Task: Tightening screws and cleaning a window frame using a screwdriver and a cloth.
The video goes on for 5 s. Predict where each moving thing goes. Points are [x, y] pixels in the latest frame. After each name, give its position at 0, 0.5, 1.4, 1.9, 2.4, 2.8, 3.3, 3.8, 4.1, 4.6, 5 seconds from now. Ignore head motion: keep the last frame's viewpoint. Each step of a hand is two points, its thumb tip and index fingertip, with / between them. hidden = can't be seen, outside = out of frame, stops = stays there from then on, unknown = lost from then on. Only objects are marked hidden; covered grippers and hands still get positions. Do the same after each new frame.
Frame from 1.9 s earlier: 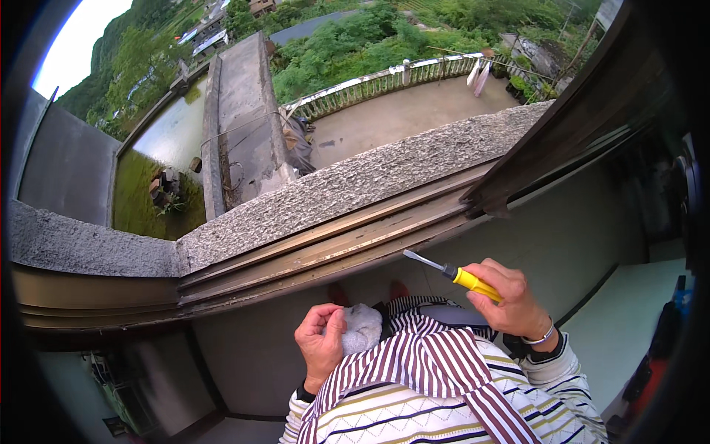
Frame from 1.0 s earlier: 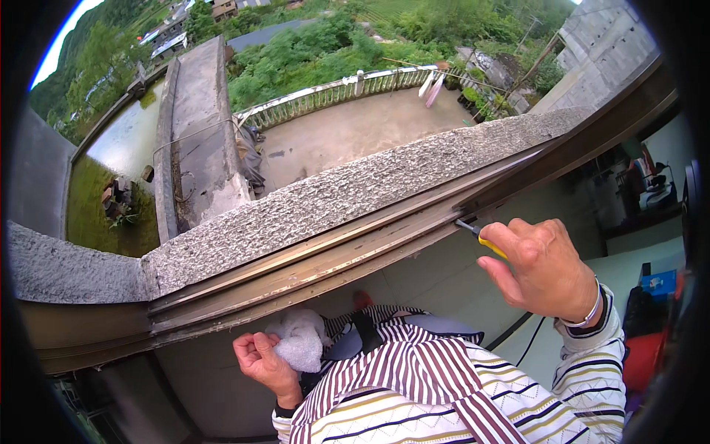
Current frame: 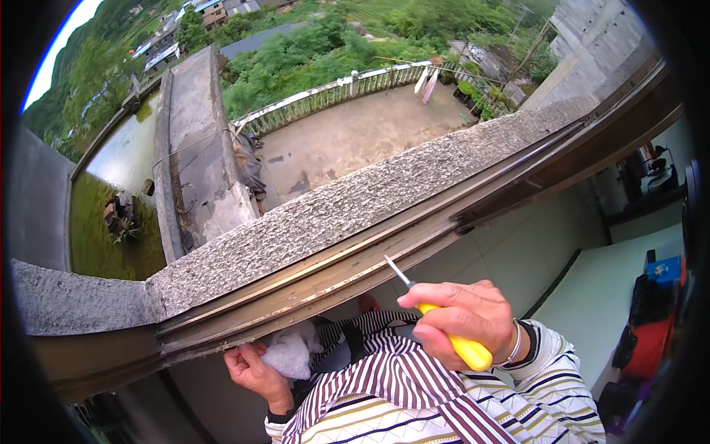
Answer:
yellow-handled screwdriver: [427, 309] [454, 285] [501, 245] [441, 304] [493, 270] [429, 303] [497, 270] [407, 316] [358, 343] [337, 371] [480, 259]
white cloth: [290, 352] [291, 356] [298, 364] [301, 365] [305, 366] [308, 370] [309, 371] [319, 357] [317, 358] [308, 362] hidden
left hand: [240, 342]/[246, 344] [303, 363]/[300, 358] [319, 360]/[318, 363] [324, 363]/[321, 361] [326, 364]/[326, 362] [330, 365]/[330, 366] [328, 363]/[327, 362] [347, 352]/[346, 348] [348, 353]/[344, 347] [335, 358]/[332, 354] [330, 356]/[328, 355]
right hand: [415, 332]/[429, 324] [427, 272]/[443, 274] [510, 241]/[496, 248] [433, 339]/[444, 305] [486, 280]/[492, 278] [403, 331]/[422, 321] [498, 276]/[503, 273] [394, 324]/[402, 320] [352, 360]/[352, 359] [343, 393]/[346, 384] [497, 235]/[492, 250]

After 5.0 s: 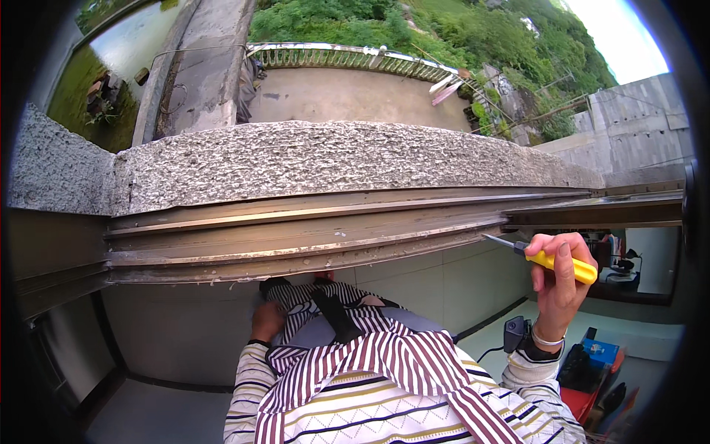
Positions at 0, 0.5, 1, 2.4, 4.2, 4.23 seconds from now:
yellow-handled screwdriver: [538, 256] [490, 261] [545, 253] [518, 297] [471, 346] [491, 336]
left hand: [282, 312]/[279, 310] [278, 313]/[276, 309] [275, 314]/[273, 312] [282, 310]/[278, 308] [207, 327]/[205, 321] [209, 327]/[208, 321]
right hand: [562, 240]/[549, 252] [528, 234]/[507, 251] [577, 236]/[558, 247] [520, 339]/[518, 302] [461, 344]/[461, 343] [488, 337]/[485, 337]

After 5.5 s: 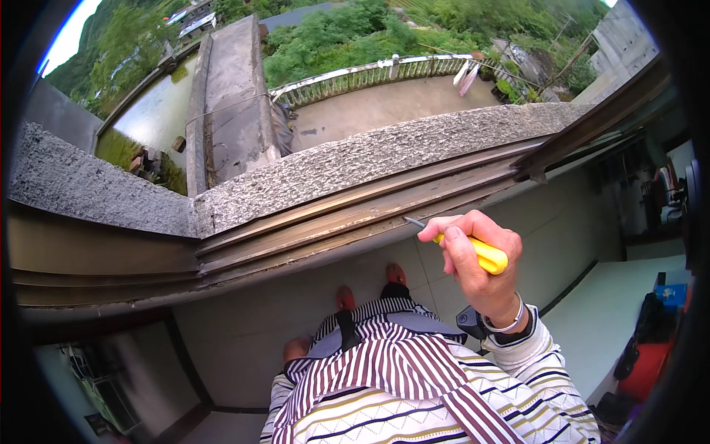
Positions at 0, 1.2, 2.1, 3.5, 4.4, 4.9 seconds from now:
yellow-handled screwdriver: [449, 241] [510, 193] [409, 222] [481, 204] [496, 197] [475, 203]
left hand: [307, 343]/[308, 342] [306, 342]/[304, 337] [309, 343]/[309, 344] [323, 347]/[320, 343] [328, 342]/[327, 343] [334, 357]/[334, 356]
right hand: [451, 231]/[443, 239] [522, 179]/[519, 188] [421, 215]/[415, 216] [495, 197]/[496, 198] [515, 191]/[516, 184] [494, 207]/[494, 190]

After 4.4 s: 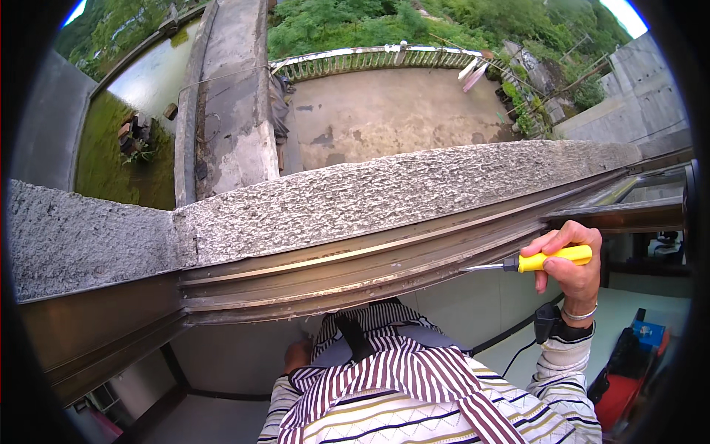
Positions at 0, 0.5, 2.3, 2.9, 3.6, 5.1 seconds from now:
yellow-handled screwdriver: [527, 263] [506, 268] [496, 266] [419, 299] [544, 269] [405, 298]
white cloth: [306, 330] hidden hidden hidden [300, 329] [290, 337]
left hand: [312, 347]/[311, 347] [317, 362]/[317, 360] [317, 347]/[313, 343] [313, 348]/[312, 350] [308, 338]/[306, 335] [294, 348]/[294, 346]
right hand: [548, 262]/[551, 254] [526, 280]/[530, 260] [524, 260]/[516, 261] [449, 307]/[441, 301] [565, 269]/[564, 265] [424, 298]/[426, 294]

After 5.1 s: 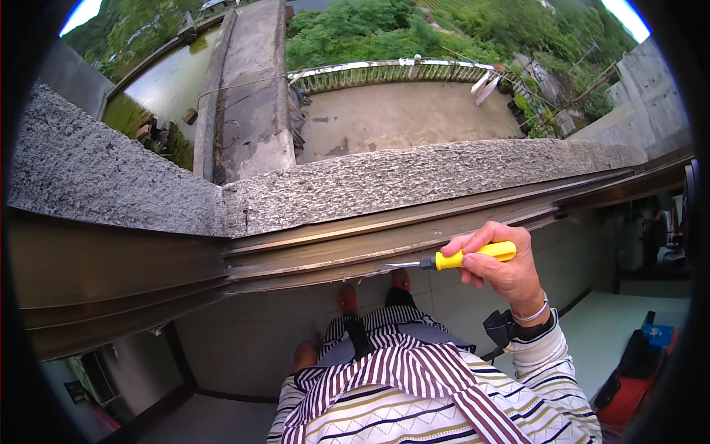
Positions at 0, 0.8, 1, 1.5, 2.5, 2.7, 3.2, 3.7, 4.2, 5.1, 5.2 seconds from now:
yellow-handled screwdriver: [447, 260] [542, 242] [524, 239] [439, 271] [481, 249] [439, 270] [523, 242] [532, 247] [486, 251] [493, 242] [459, 256]
white cloth: [309, 335] hidden hidden hidden [318, 340] [330, 355] [438, 352] [443, 340] [417, 350] [386, 366] [394, 357]
left hand: [313, 346]/[313, 345] [322, 338]/[319, 336] [322, 340]/[320, 337] [327, 345]/[326, 341] [327, 342]/[323, 335] [341, 344]/[339, 334] outside outside/[444, 443] outside outside outside
right hand: [465, 258]/[465, 255] [568, 234]/[560, 239] [549, 228]/[539, 234] [469, 275]/[467, 268] [497, 246]/[493, 246] [462, 278]/[460, 270] [549, 230]/[542, 239] [557, 243]/[549, 244] [513, 243]/[507, 246] [519, 225]/[513, 234] [488, 242]/[483, 246]

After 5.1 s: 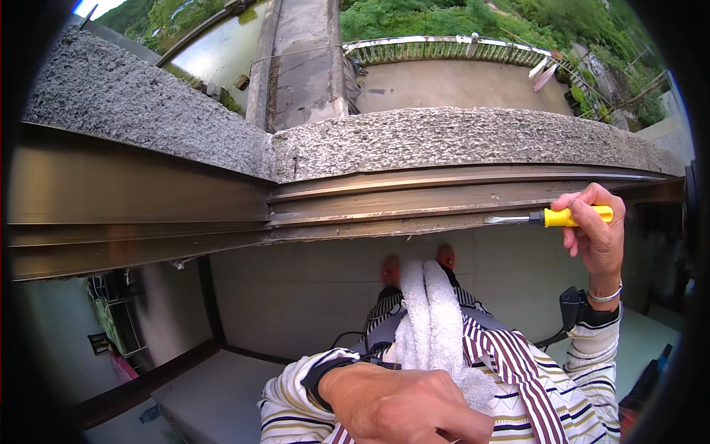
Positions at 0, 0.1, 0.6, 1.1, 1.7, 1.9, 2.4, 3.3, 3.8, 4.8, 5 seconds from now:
yellow-handled screwdriver: [551, 218] [517, 225] [604, 222] [555, 228] [593, 236] [584, 230] [550, 226] [602, 231] [571, 231] [531, 228] [493, 234]
white cloth: [430, 327] [440, 319] [358, 308] [362, 284] [355, 281] [360, 276] [365, 272] [367, 283] [371, 276] stops
left hand: outside outside [319, 285]/[320, 291] [295, 249]/[316, 261] [308, 245]/[320, 261] [308, 240]/[321, 252] [298, 235]/[313, 241] [290, 239]/[313, 234] [308, 238]/[320, 237] [307, 239]/[322, 239] [311, 236]/[326, 237]
right hand: [579, 203]/[571, 212] [548, 214]/[543, 218] [629, 208]/[626, 222] [575, 219]/[578, 226] [613, 239]/[612, 239] [606, 226]/[606, 231] [567, 219]/[566, 225] [622, 248]/[626, 232] [588, 242]/[593, 235] [554, 249]/[550, 246] [516, 256]/[511, 254]

